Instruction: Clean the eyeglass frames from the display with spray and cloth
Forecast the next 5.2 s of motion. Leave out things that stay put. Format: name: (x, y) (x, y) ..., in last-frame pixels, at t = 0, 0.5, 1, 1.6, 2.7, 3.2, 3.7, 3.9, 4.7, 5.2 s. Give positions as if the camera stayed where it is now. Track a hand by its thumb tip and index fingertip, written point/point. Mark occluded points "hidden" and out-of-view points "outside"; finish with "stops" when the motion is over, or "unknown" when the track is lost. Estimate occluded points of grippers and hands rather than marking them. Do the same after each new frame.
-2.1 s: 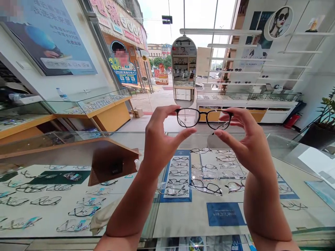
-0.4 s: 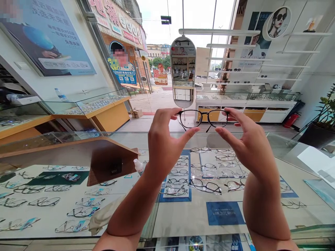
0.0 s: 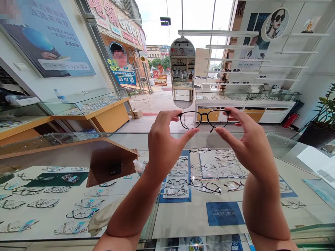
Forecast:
right hand: (216, 128)/(222, 108) (217, 129)/(223, 108) (216, 129)/(223, 109) (216, 129)/(221, 110) (215, 129)/(221, 110) (215, 130)/(221, 110) (215, 130)/(221, 110) (217, 129)/(222, 108) (235, 116)/(227, 110) (233, 115)/(224, 111)

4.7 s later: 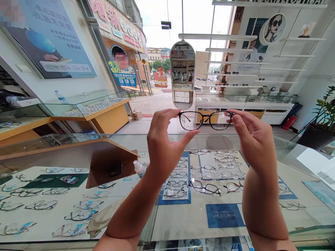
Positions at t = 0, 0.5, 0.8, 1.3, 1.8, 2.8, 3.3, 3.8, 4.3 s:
black round eyeglasses: (206, 119) (205, 119) (207, 120) (203, 120) (202, 122) (198, 157) (198, 198) (203, 235) (209, 167)
left hand: (199, 130)/(184, 112) (199, 129)/(183, 111) (200, 131)/(186, 112) (194, 128)/(183, 115) (195, 130)/(183, 114) (192, 164)/(185, 136) (191, 212)/(192, 208) outside/(199, 232) (200, 175)/(197, 174)
right hand: (234, 118)/(226, 112) (232, 116)/(223, 113) (234, 115)/(223, 111) (227, 116)/(220, 117) (223, 116)/(217, 117) (199, 157)/(197, 158) (200, 200)/(199, 197) outside/(196, 241) (262, 185)/(264, 195)

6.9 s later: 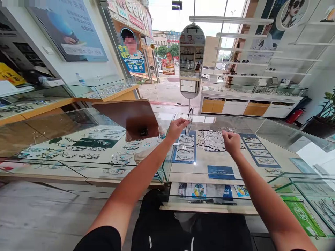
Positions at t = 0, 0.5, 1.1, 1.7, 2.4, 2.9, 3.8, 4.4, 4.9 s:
dark thin-rimmed eyeglasses: (189, 121) (195, 116) (195, 120) (195, 122) (193, 119) (197, 119) (181, 115) (195, 119) (202, 116)
clear plastic sleeve: hidden hidden hidden hidden hidden hidden (196, 121) (190, 121) (173, 116)
left hand: (190, 121)/(188, 123) (196, 117)/(195, 119) (194, 122)/(194, 123) (195, 123)/(194, 124) (193, 121)/(193, 123) (196, 123)/(195, 125) (183, 114)/(182, 116) (194, 121)/(193, 122) (177, 117)/(175, 112)
right hand: (223, 131)/(229, 141) (197, 117)/(198, 120) (196, 121)/(197, 124) (198, 120)/(198, 123) (207, 117)/(207, 115) (197, 120)/(198, 124) (199, 120)/(200, 125) (191, 125)/(190, 122) (198, 122)/(198, 119)

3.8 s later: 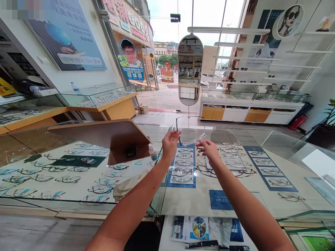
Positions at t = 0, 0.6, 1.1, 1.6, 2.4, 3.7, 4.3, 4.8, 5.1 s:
dark thin-rimmed eyeglasses: (178, 132) (194, 138) (203, 134) (201, 136) stops
small spray bottle: (153, 153) (153, 153) (153, 153) (151, 152) (177, 139) (186, 146) (172, 131) (161, 136) (159, 137)
clear plastic sleeve: (196, 141) (188, 143) (166, 139) (169, 152) (172, 169) stops
left hand: (179, 132)/(179, 133) (193, 142)/(193, 142) (173, 138)/(170, 131) (158, 153)/(152, 150) (172, 127)/(179, 144) (192, 141)/(186, 152) (176, 133)/(175, 134) (168, 138)/(163, 134) (167, 139)/(162, 134)
right hand: (200, 139)/(201, 143) (190, 146)/(189, 142) (198, 141)/(198, 136) (198, 142)/(196, 136) (199, 140)/(194, 141) (200, 138)/(194, 137) stops

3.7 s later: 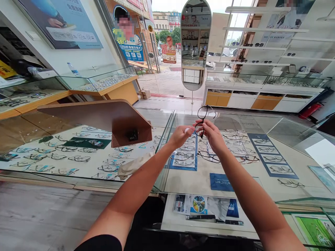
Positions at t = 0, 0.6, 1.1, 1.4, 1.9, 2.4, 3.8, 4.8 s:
dark thin-rimmed eyeglasses: (202, 121) (203, 120) (203, 120) (203, 120) (203, 121) (204, 122) (206, 119) (193, 128)
small spray bottle: (187, 131) (173, 116) (161, 121) (160, 121) (156, 118) (161, 122) stops
beige cleaning cloth: (134, 166) (134, 166) (134, 166) (134, 166) (134, 166) (140, 164) (190, 123) (189, 123)
left hand: (194, 127)/(187, 137) (177, 118)/(176, 119) (169, 123)/(164, 119) (168, 124)/(162, 119) (169, 123)/(157, 110) (149, 157)/(147, 153) (190, 108)/(184, 110) (184, 111)/(183, 114)
right hand: (202, 123)/(196, 122) (204, 122)/(199, 121) (204, 122)/(199, 121) (203, 122)/(198, 121) (203, 123)/(198, 121) (203, 124)/(199, 122) (207, 122)/(200, 120) (194, 131)/(189, 133)

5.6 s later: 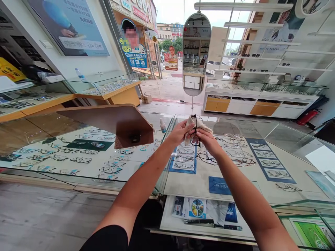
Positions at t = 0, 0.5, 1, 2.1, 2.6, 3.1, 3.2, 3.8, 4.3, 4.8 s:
dark thin-rimmed eyeglasses: (194, 130) (193, 132) (194, 134) (195, 130) (209, 121) (204, 124) stops
beige cleaning cloth: (193, 128) (193, 129) (193, 129) (194, 129) (197, 136) (200, 140) (200, 140) (198, 138) (196, 138) (194, 138)
left hand: (196, 124)/(195, 125) (191, 120)/(192, 127) (191, 118)/(192, 125) (188, 115)/(191, 121) (198, 125)/(202, 133) (202, 128)/(206, 129) (203, 130)/(207, 130) (201, 126)/(204, 128) stops
right hand: (196, 132)/(189, 134) (196, 132)/(190, 137) (195, 134)/(190, 138) (197, 131)/(192, 133) (211, 122)/(207, 122) (206, 125)/(201, 125) (206, 125)/(202, 125) (204, 125)/(200, 125) stops

